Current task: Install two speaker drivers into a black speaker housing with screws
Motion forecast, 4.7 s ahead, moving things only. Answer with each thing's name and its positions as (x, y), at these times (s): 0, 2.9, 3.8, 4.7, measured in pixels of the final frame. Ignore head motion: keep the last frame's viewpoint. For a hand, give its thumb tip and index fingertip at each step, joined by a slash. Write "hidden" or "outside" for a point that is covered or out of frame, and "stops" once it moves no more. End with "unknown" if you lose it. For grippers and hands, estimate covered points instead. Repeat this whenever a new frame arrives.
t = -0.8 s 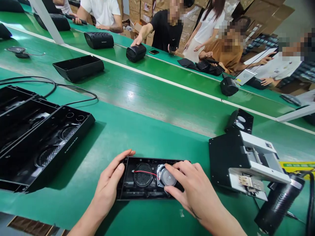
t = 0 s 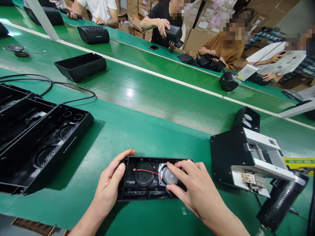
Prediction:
black speaker housing: (153, 179) (162, 175) (180, 185) (183, 186)
round speaker driver with red wire: (168, 174) (176, 176) (196, 190) (196, 191)
black electric screwdriver: (282, 200) outside outside outside
left hand: (124, 163)/(130, 153) (159, 181)/(180, 174) (180, 196)/(200, 187) (184, 199)/(198, 189)

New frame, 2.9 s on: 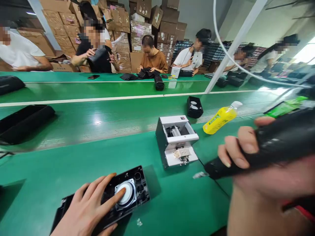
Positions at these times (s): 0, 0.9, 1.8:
black speaker housing: (104, 205) (125, 203) (130, 201)
round speaker driver with red wire: (125, 194) (145, 196) (146, 196)
black electric screwdriver: (266, 146) (235, 131) (176, 136)
left hand: (108, 212)/(124, 190) (132, 213)/(146, 191) (135, 214)/(146, 194)
right hand: outside/(251, 126) (250, 140)/(204, 124) (185, 134)/(157, 136)

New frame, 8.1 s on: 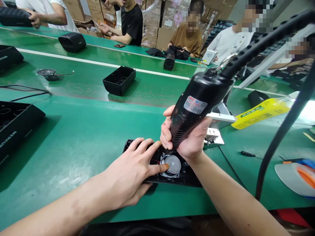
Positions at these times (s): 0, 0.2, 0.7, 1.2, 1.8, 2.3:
black speaker housing: (162, 164) (161, 165) (146, 158) (143, 158) (146, 157) (149, 157)
round speaker driver with red wire: (171, 165) (171, 166) (161, 157) stops
black electric screwdriver: (192, 110) (192, 109) outside outside hidden (270, 130)
left hand: (151, 182)/(169, 168) (150, 182)/(170, 169) (135, 169)/(159, 155) (143, 166)/(163, 156) (146, 169)/(164, 157) (151, 173)/(166, 158)

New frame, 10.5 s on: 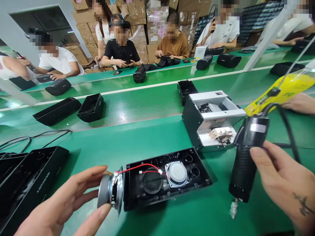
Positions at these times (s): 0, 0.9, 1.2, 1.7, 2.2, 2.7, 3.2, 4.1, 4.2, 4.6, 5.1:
round speaker driver with red wire: (177, 173) (177, 173) (177, 173) (177, 173) (177, 173) (177, 173) (177, 173) (176, 172) (177, 172) (184, 171) (184, 172)
round speaker driver with red wire: hidden (136, 181) (154, 178) (155, 181) (155, 181) (156, 180) (153, 179) (154, 179) (155, 178) (161, 176) (162, 177)
black electric screwdriver: (248, 159) (244, 159) (244, 159) (244, 159) (244, 159) (244, 159) (244, 158) (293, 177) outside hidden outside
right hand: (252, 150)/(249, 147) (166, 164)/(167, 170) (173, 163)/(173, 172) (174, 163)/(172, 170) (174, 163)/(171, 169) (172, 164)/(170, 169) (261, 135)/(256, 130) outside/(276, 147) outside/(301, 138) unknown

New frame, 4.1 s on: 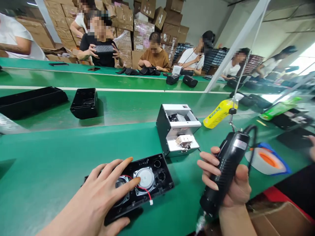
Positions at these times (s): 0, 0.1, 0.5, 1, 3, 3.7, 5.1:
black speaker housing: (130, 189) (130, 187) (134, 184) (134, 185) (146, 183) (145, 183) (147, 193)
round speaker driver with red wire: (144, 180) (145, 179) (151, 178) (152, 179) (152, 182) (151, 182) (156, 188)
round speaker driver with red wire: (121, 190) (121, 189) (128, 186) (129, 187) (134, 194) stops
black electric screwdriver: (225, 174) (236, 171) (270, 102) (243, 108) hidden (173, 165) hidden
left hand: (124, 208)/(140, 179) (123, 203)/(140, 178) (130, 198)/(147, 178) (129, 197)/(148, 178) (140, 211)/(152, 182) (141, 211)/(152, 182) (135, 215)/(154, 182)
right hand: (249, 167)/(217, 151) (269, 160)/(227, 145) outside/(240, 93) (275, 107)/(215, 105) unknown

